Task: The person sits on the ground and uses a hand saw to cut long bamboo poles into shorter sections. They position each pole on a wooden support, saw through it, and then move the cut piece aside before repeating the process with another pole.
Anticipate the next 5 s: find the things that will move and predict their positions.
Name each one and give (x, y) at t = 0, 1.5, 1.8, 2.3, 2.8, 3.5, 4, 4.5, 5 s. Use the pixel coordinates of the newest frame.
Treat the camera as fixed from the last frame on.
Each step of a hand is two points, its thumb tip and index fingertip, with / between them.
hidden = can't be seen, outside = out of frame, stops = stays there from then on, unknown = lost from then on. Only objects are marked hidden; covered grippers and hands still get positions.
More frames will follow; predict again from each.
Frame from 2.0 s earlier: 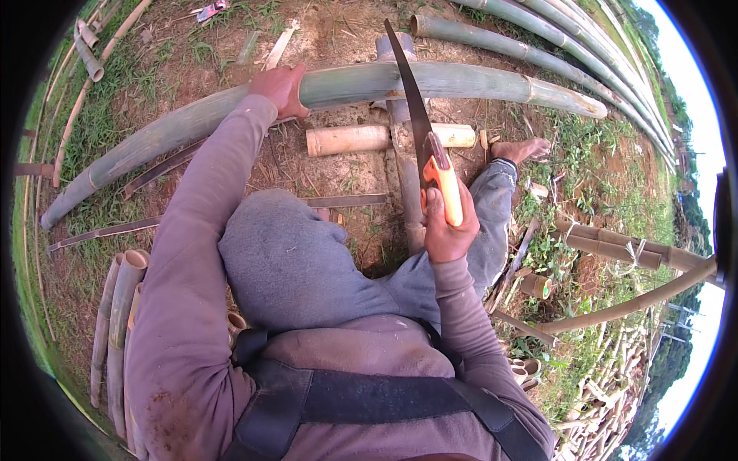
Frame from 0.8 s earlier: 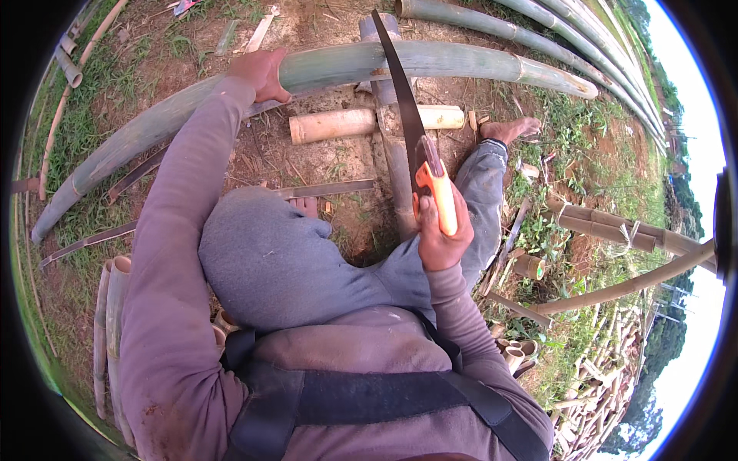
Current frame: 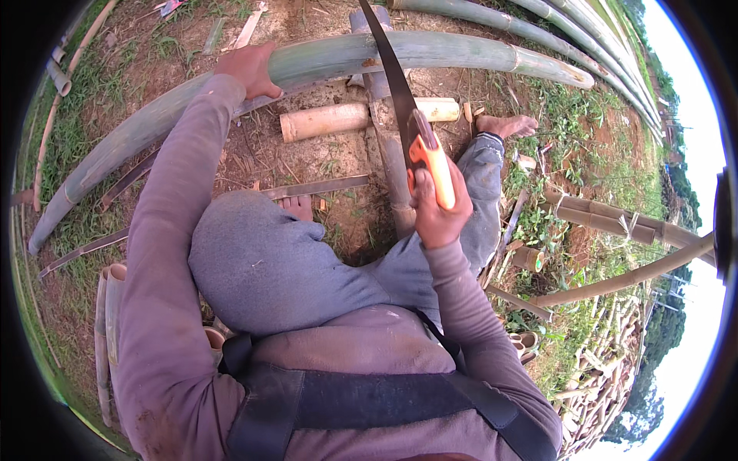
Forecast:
hand saw with orange handle: (412, 118) (398, 60) (399, 41) (409, 67) (420, 142) (404, 50) (402, 79) (398, 75) (426, 147)
long green bamboo pole: (202, 90) (193, 98) (195, 102) (198, 97) (193, 97) (198, 92) (200, 106) (191, 99) (187, 98)
right hand: (418, 162)/(432, 143) (403, 104)/(416, 95) (409, 52)/(426, 58) (416, 101)/(427, 102) (435, 183)/(442, 178) (402, 86)/(412, 87) (405, 117)/(414, 115) (403, 95)/(409, 100) (447, 200)/(449, 201)

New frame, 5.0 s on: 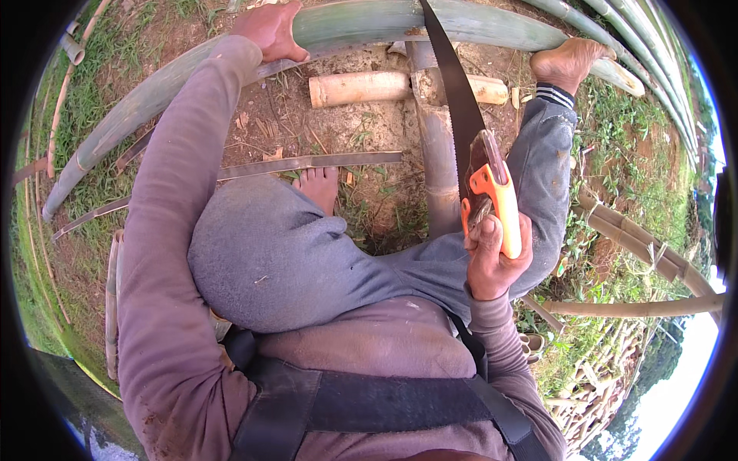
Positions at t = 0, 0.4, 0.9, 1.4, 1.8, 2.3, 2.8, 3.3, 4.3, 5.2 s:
hand saw with orange handle: (470, 136) (449, 45) (450, 16) (455, 23) (471, 129) (466, 136) (453, 95) (444, 39) (448, 28) (466, 155)
long green bamboo pole: (202, 60) (204, 54) (210, 46) (213, 46) (200, 61) (197, 67) (197, 66) (198, 64) (208, 59) (196, 69)
right hand: (486, 201)/(487, 200) (455, 92)/(462, 94) (449, 47)/(459, 52) (462, 44)/(471, 56) (479, 180)/(483, 179) (474, 197)/(479, 193) (461, 145)/(467, 147) (455, 81)/(463, 84) (455, 58)/(462, 68) (474, 205)/(479, 204)

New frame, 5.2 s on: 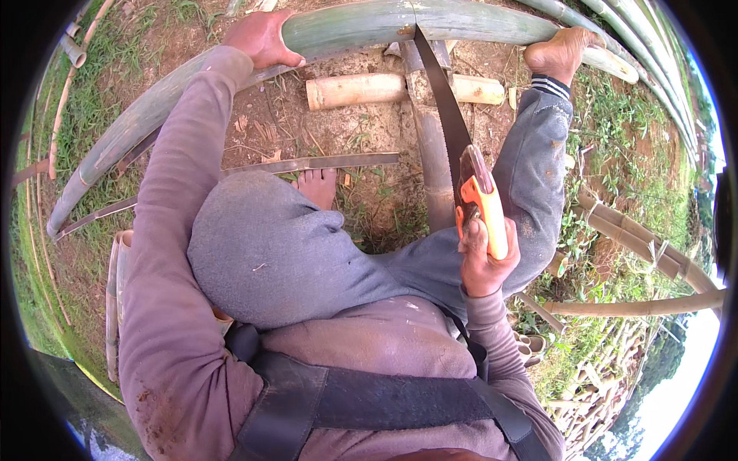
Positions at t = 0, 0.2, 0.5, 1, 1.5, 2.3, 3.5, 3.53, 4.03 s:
hand saw with orange handle: (462, 156) (444, 59) (452, 109) (441, 61) (436, 21) (456, 126) (439, 102) (436, 81) (450, 118)
long green bamboo pole: (196, 71) (197, 67) (192, 71) (189, 74) (186, 74) (176, 88) (164, 95) stops
left hand: (295, 61)/(296, 18) (297, 58)/(300, 15) (292, 58)/(291, 15) (295, 57)/(293, 13) (296, 59)/(294, 15) (290, 64)/(287, 18) (286, 68)/(282, 20) (285, 68)/(280, 21) (290, 67)/(282, 14)
right hand: (471, 205)/(476, 205) (452, 94)/(461, 101) (458, 157)/(467, 156) (445, 102)/(454, 104) (431, 55)/(445, 60) (450, 177)/(463, 166) (431, 137)/(440, 131) (429, 129)/(438, 124) (446, 175)/(456, 164)

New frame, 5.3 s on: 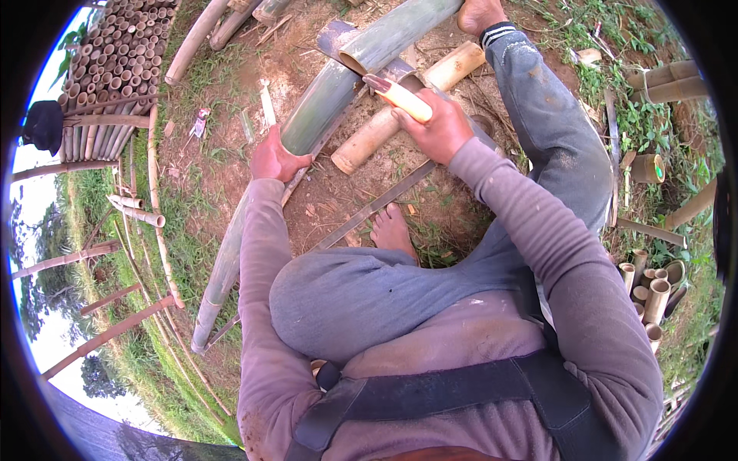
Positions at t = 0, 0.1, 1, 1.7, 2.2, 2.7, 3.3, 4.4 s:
hand saw with orange handle: (378, 84) (359, 64) (425, 161) hidden hidden hidden hidden (421, 172)
long green bamboo pole: (240, 219) (238, 214) (252, 235) (264, 255) (265, 250) (240, 302) outside hidden
left hand: (309, 158)/(280, 126) (309, 154)/(280, 122) (320, 181)/(293, 148) (268, 228)/(230, 240) (246, 291)/(246, 253) (235, 377)/(230, 345) outside (273, 452)/outside
right hand: (395, 114)/(411, 106) (373, 90)/(391, 87) (450, 212)/(459, 184) (426, 60)/(430, 65) outside outside (173, 371)/(175, 318) (424, 149)/(425, 137)

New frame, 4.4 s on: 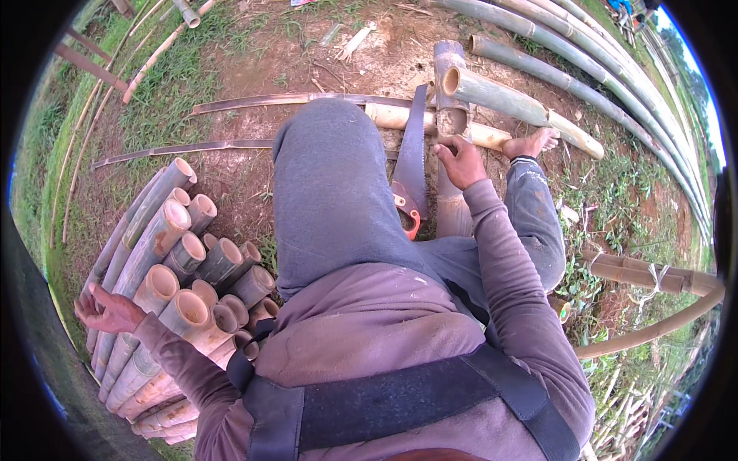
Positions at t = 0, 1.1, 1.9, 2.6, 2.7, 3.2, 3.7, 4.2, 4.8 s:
shorter pale green bamboo section: (533, 111) (500, 106) (374, 146) (368, 134) (364, 134) (385, 134) (363, 120) stops
thin tan bamboo measuring strip: (302, 98) (302, 98) (302, 98) (302, 98) (315, 97) (358, 47) (342, 117) (332, 120) (320, 113)
left hand: (90, 280)/(79, 298) (392, 78)/(433, 44) (256, 118)/(255, 130) (300, 95)/(298, 81) (298, 99)/(299, 84) (291, 67)/(296, 54) (363, 133)/(364, 113) (330, 133)/(326, 110) (311, 125)/(305, 107)
right hand: (435, 148)/(438, 145) (483, 160)/(480, 163) (517, 133)/(533, 138) (512, 138)/(525, 141) (505, 140)/(519, 138) (450, 112)/(469, 87) (451, 154)/(453, 123) (417, 140)/(413, 114) (391, 126)/(388, 103)

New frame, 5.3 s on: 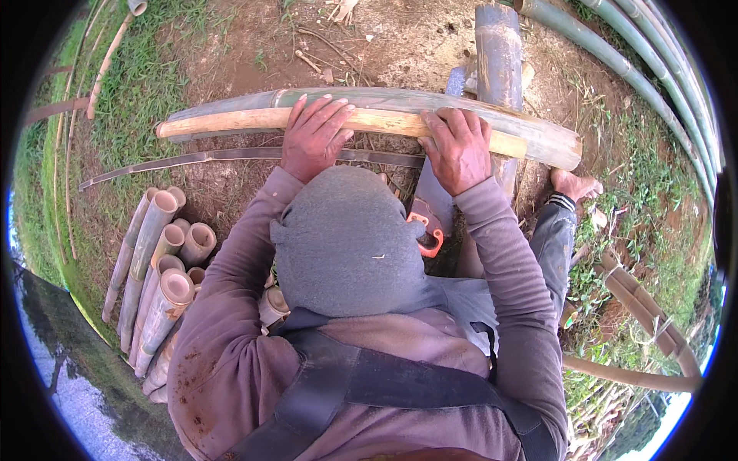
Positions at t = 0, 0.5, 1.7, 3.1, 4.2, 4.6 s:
hand saw with orange handle: (431, 194) (425, 175) (563, 287) (538, 208) (570, 213) (560, 228)
shorter pale green bamboo section: (386, 101) (395, 94) (421, 79) (385, 81) (425, 96) (431, 96)
thin tan bamboo measuring strip: (369, 120) (365, 112) (381, 101) (374, 116) (443, 162) hidden
left hand: (349, 132)/(350, 107) (335, 125)/(339, 102) (329, 117)/(330, 93) (313, 122)/(301, 101) (378, 115)/(390, 71) (438, 137)/(450, 81)
right hand: (426, 140)/(426, 111) (404, 240)/(403, 243) (547, 348)/(538, 327) (514, 259)/(513, 256) (558, 262)/(565, 248) (543, 281)/(559, 262)

